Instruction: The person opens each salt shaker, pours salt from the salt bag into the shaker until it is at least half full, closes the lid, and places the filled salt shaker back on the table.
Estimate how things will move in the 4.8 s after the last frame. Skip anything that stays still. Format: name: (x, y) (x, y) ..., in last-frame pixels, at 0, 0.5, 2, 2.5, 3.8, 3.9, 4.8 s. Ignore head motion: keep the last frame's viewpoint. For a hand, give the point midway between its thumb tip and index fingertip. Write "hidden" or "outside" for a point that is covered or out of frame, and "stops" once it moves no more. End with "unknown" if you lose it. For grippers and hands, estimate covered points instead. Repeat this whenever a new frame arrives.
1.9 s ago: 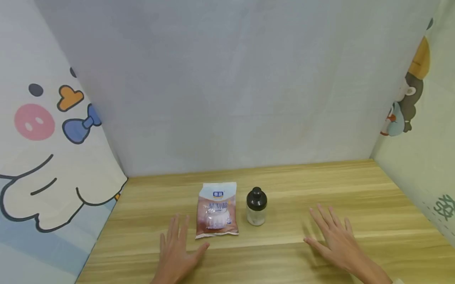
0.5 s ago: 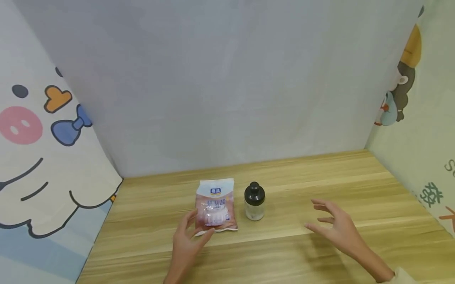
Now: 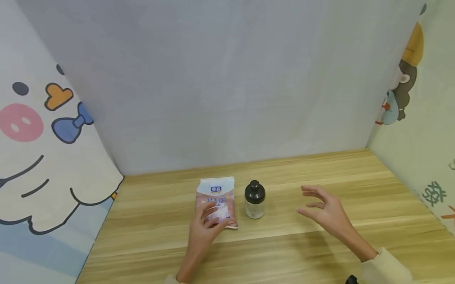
left hand: (220, 207) (233, 203) (252, 195) stops
right hand: (292, 194) (277, 187) (249, 190) stops

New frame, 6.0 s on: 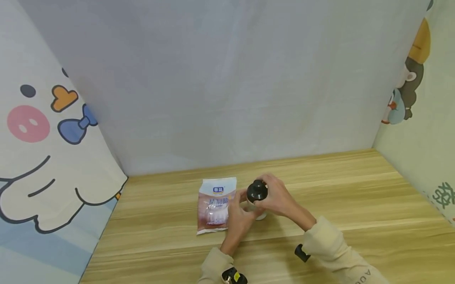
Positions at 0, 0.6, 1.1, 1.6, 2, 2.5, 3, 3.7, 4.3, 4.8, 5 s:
black shaker lid: (257, 191) (260, 188) (269, 188) (278, 190) (288, 195) (301, 203) (310, 211) (316, 216) (322, 218) (326, 223) (327, 226)
right hand: (251, 189) (254, 186) (261, 186) (270, 188) (278, 193) (290, 200) (298, 207) (303, 213) (309, 214) (312, 220) (313, 222)

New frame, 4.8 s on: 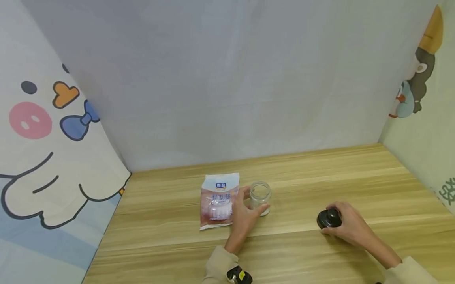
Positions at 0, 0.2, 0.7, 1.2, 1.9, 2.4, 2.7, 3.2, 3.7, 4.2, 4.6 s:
black shaker lid: (329, 219) (330, 222) (331, 229) stops
left hand: (257, 192) (257, 192) (253, 192) (240, 192) (218, 179) (209, 174) (208, 175) (207, 177) stops
right hand: (315, 215) (316, 218) (319, 223) (309, 212) (277, 218) (254, 224) (243, 220) (235, 217) (234, 218) (235, 216) (238, 219)

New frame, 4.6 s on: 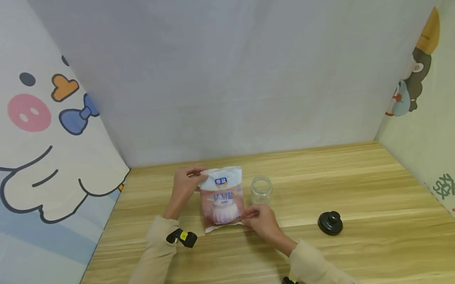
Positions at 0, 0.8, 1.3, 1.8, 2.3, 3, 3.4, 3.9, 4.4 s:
pink and white salt bag: (223, 198) (234, 184) (243, 176) (259, 166) (274, 162) (283, 163) (284, 163) (285, 163) (282, 170)
left hand: (206, 171) (208, 160) (216, 152) (224, 154) (236, 156) (244, 167) (246, 169) (248, 172) (246, 177)
right hand: (239, 214) (261, 195) (267, 187) (287, 168) (299, 156) (306, 148) (307, 146) (307, 144) (307, 148)

